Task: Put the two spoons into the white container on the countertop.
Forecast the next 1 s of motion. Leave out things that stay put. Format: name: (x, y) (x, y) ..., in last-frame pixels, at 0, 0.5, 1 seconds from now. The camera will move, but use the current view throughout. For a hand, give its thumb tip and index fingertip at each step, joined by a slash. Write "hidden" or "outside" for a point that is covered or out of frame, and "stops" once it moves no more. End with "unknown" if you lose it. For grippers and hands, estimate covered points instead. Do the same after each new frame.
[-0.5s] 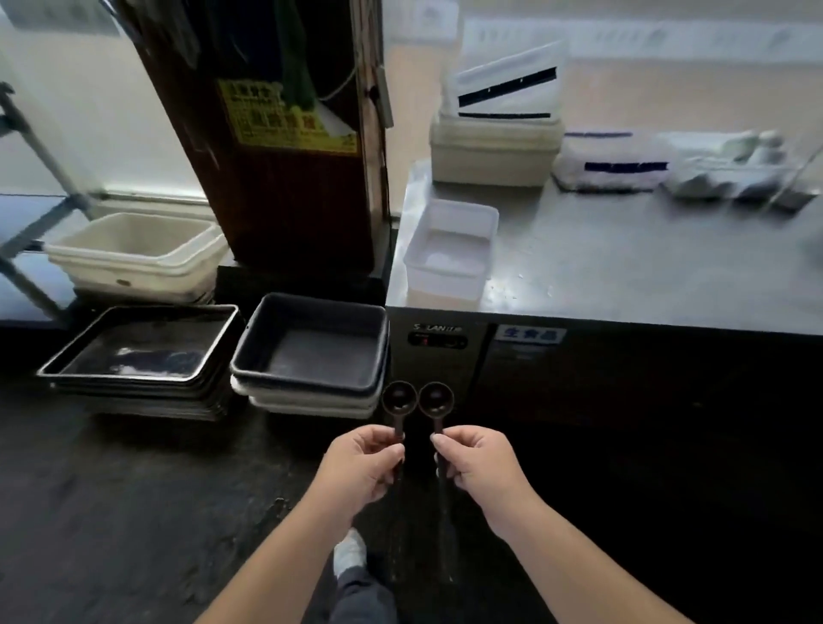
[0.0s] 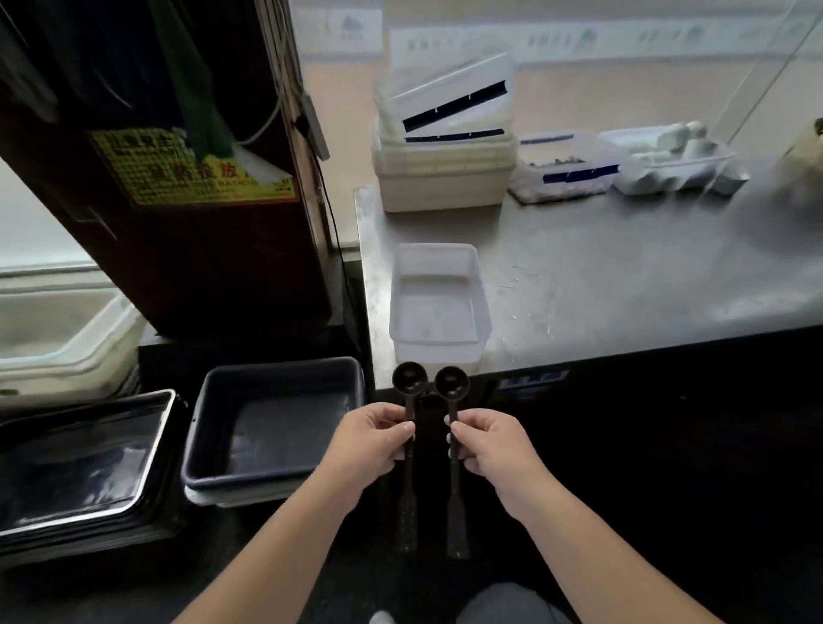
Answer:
dark brown long-handled spoon: (409, 457) (426, 305) (434, 301)
dark brown long-handled spoon: (454, 461) (466, 309) (450, 300)
left hand: (413, 427)/(420, 423) (428, 289)/(432, 284) (430, 296)/(440, 290)
right hand: (448, 421)/(435, 422) (466, 295)/(457, 291) (452, 290)/(442, 289)

